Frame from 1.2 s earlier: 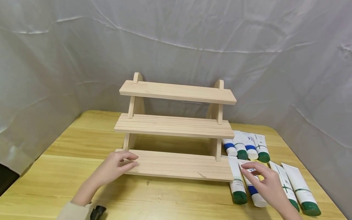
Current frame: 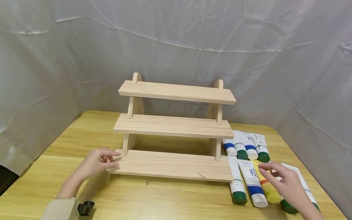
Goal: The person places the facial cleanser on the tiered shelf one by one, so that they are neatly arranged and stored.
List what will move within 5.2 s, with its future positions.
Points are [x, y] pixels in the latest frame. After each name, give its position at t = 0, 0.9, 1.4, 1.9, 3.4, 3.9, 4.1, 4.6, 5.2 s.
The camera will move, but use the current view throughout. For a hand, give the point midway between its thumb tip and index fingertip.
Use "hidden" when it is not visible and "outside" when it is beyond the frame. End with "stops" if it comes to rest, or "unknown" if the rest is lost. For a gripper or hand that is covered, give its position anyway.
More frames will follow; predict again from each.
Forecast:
white cleanser tube with green cap: [301, 181] [301, 181] [301, 181] [301, 181] [298, 189] [300, 189] [301, 188] [301, 178] [298, 160]
right hand: [260, 168] [280, 171] [293, 174] [301, 180] [298, 190] unknown

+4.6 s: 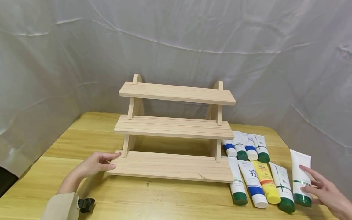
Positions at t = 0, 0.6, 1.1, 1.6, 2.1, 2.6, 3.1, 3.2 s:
white cleanser tube with green cap: [301, 177] [299, 159] [286, 149] [275, 141] [262, 133] [248, 124] [235, 118] [232, 116]
right hand: [301, 172] [296, 162] [285, 151] [274, 145] [263, 136] [246, 124] [234, 119] [232, 118]

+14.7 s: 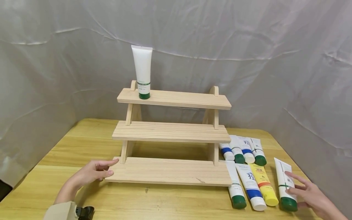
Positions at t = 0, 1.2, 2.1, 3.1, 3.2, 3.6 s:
white cleanser tube with green cap and green cross lines: hidden [282, 163] [262, 147] [235, 122] [232, 120] [220, 108]

